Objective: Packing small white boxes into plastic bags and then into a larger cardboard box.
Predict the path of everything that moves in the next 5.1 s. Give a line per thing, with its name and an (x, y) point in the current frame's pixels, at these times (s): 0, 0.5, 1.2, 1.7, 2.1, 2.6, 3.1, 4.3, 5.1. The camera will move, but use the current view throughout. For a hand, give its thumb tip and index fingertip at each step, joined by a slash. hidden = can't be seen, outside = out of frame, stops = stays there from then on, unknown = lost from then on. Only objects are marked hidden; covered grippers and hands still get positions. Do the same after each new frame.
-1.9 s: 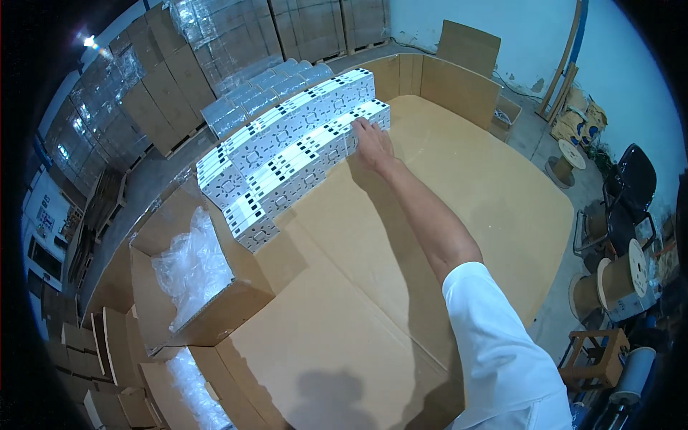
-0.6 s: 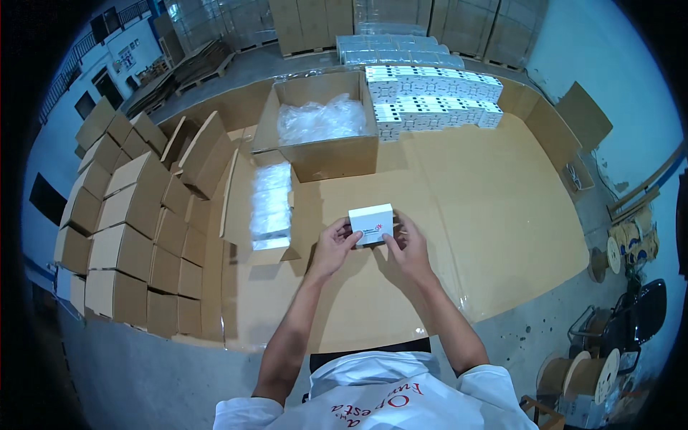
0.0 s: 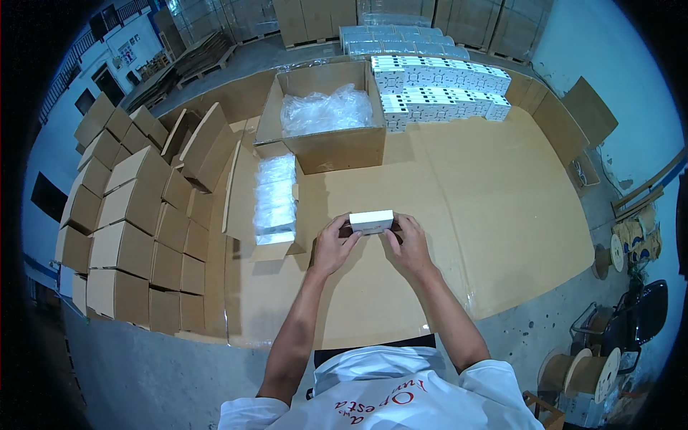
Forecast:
clear plastic bag: hidden hidden hidden hidden (331, 88) (320, 121) (356, 307) (359, 303) (366, 313)
left hand: (359, 234)/(352, 216) (347, 260)/(338, 238) (326, 150)/(336, 131) (340, 102)/(334, 100) (332, 83)/(328, 79) (295, 136)/(300, 130) (331, 329)/(336, 310) (346, 298)/(344, 291) (363, 306)/(359, 280)
right hand: (386, 233)/(389, 216) (395, 259)/(400, 232) (407, 262)/(410, 236) (415, 235)/(418, 217) (418, 239)/(420, 219) (413, 282)/(420, 252) (376, 327)/(370, 313) (380, 296)/(381, 285) (376, 306)/(376, 301)

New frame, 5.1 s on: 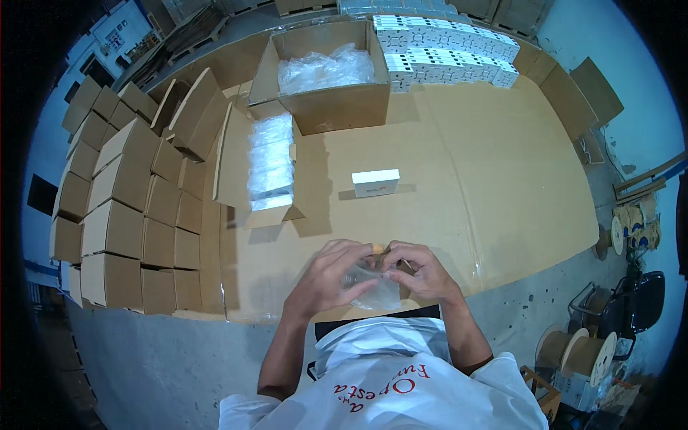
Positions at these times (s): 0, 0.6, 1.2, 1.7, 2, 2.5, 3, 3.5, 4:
small white product box: (375, 183) (375, 183) (375, 183) (375, 183) (375, 183) (375, 183) (372, 185) (397, 194) (389, 223)
clear plastic bag: (375, 286) (380, 291) (374, 290) (355, 265) (353, 259) (361, 251) (364, 253) (361, 246) (356, 251)
left hand: (371, 278)/(366, 247) (369, 267)/(370, 263) (361, 263)/(359, 257) (359, 285)/(337, 245) (351, 276)/(339, 245) (341, 265)/(339, 246) (343, 265)/(341, 247) (340, 260)/(340, 246) (337, 261)/(337, 247)
right hand: (386, 277)/(386, 270) (395, 269)/(396, 263) (390, 269)/(394, 265) (384, 260)/(377, 253) (380, 268)/(373, 261) (390, 227)/(384, 217) (388, 187)/(384, 171) (419, 204)/(428, 198) (411, 227)/(421, 221)

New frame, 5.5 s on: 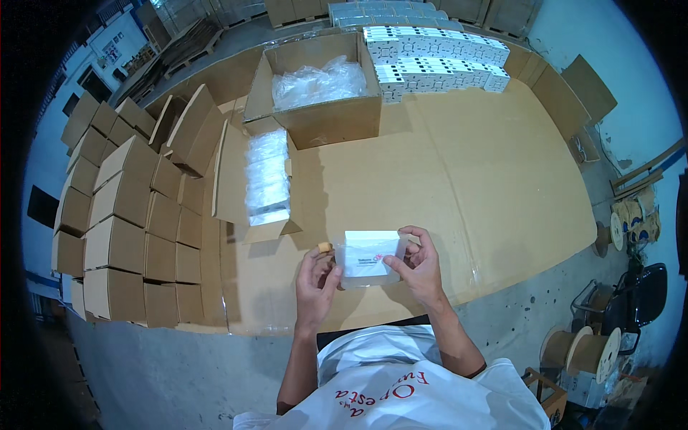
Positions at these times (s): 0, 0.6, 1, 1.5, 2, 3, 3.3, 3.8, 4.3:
small white product box: (371, 254) (357, 269) (359, 270) (357, 267) (358, 267) (353, 274) (350, 273) (346, 273) (307, 270)
clear plastic bag: (368, 263) (357, 274) (358, 272) (357, 265) (358, 266) (353, 272) (351, 270) (348, 274) (312, 269)
left hand: (340, 268)/(329, 248) (325, 266)/(312, 252) (327, 271)/(313, 256) (326, 270)/(311, 260) (355, 280)/(345, 258) (332, 265)/(340, 268) (327, 262)/(336, 265) (336, 277)/(330, 260) (302, 283)/(287, 262)
right hand: (384, 260)/(398, 232) (381, 263)/(386, 256) (388, 266)/(389, 260) (391, 268)/(392, 259) (375, 279)/(371, 257) (375, 267)/(373, 252) (375, 272)/(362, 264) (362, 276)/(357, 261) (331, 270)/(326, 255)

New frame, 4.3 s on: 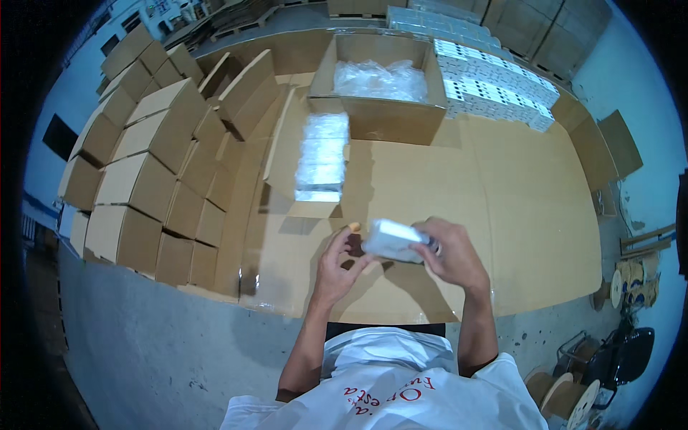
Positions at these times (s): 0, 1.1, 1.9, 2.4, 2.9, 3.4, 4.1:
small white product box: (396, 241) (302, 181) (289, 187) (294, 172) (291, 176) (305, 170) (285, 183)
clear plastic bag: (396, 242) (302, 182) (288, 187) (294, 173) (291, 177) (305, 171) (285, 183)
right hand: (415, 246)/(414, 230) (326, 193)/(322, 175) (319, 196)/(310, 179) (316, 183)/(319, 170) (314, 181)/(317, 168) (327, 184)/(332, 172) (308, 191)/(299, 180)

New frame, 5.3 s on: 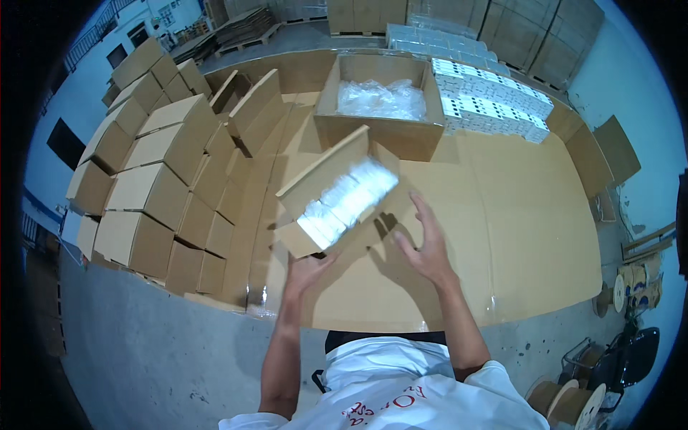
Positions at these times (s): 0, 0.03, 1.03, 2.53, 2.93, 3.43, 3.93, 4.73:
narrow cardboard carton with hinged lid: (345, 204) (355, 208) (458, 237) (440, 236) (449, 236) (453, 233) (446, 231) (444, 231)
left hand: (339, 248)/(318, 226) (342, 255)/(324, 231) (401, 251)/(406, 239) (392, 250)/(394, 243) (401, 249)/(408, 243) (412, 250)/(418, 244) (431, 261)/(432, 253) (432, 258)/(433, 251)
right hand: (388, 239)/(400, 201) (402, 242)/(414, 207) (453, 291)/(456, 280) (447, 287)/(451, 272) (473, 268)/(482, 255) (479, 261)/(482, 251) (449, 264)/(450, 256) (448, 263)/(450, 255)

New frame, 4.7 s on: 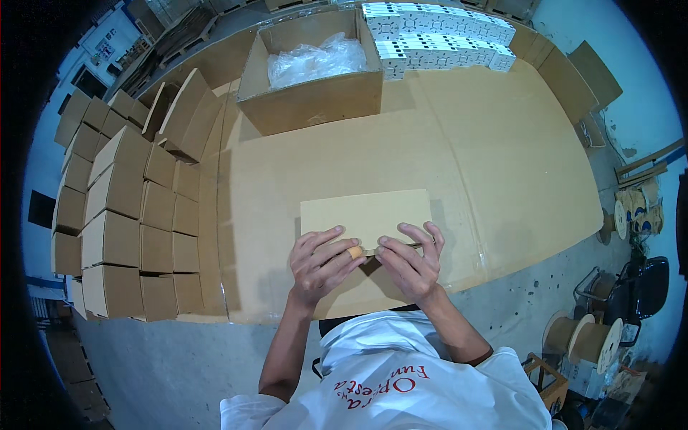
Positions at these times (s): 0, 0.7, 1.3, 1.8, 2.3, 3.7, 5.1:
narrow cardboard carton with hinged lid: (365, 225) (362, 233) (337, 251) (278, 284) (73, 195) (79, 154) (79, 154)
left hand: (361, 259)/(356, 254) (353, 262)/(350, 256) (329, 279)/(308, 265) (255, 337)/(222, 314) (213, 353)/(209, 352) (287, 299)/(279, 288) (159, 117)/(154, 107)
right hand: (383, 261)/(382, 253) (378, 262)/(377, 252) (376, 281)/(394, 230) (315, 319)/(320, 264) (81, 237)/(67, 186) (332, 258)/(330, 210) (363, 274)/(361, 254)

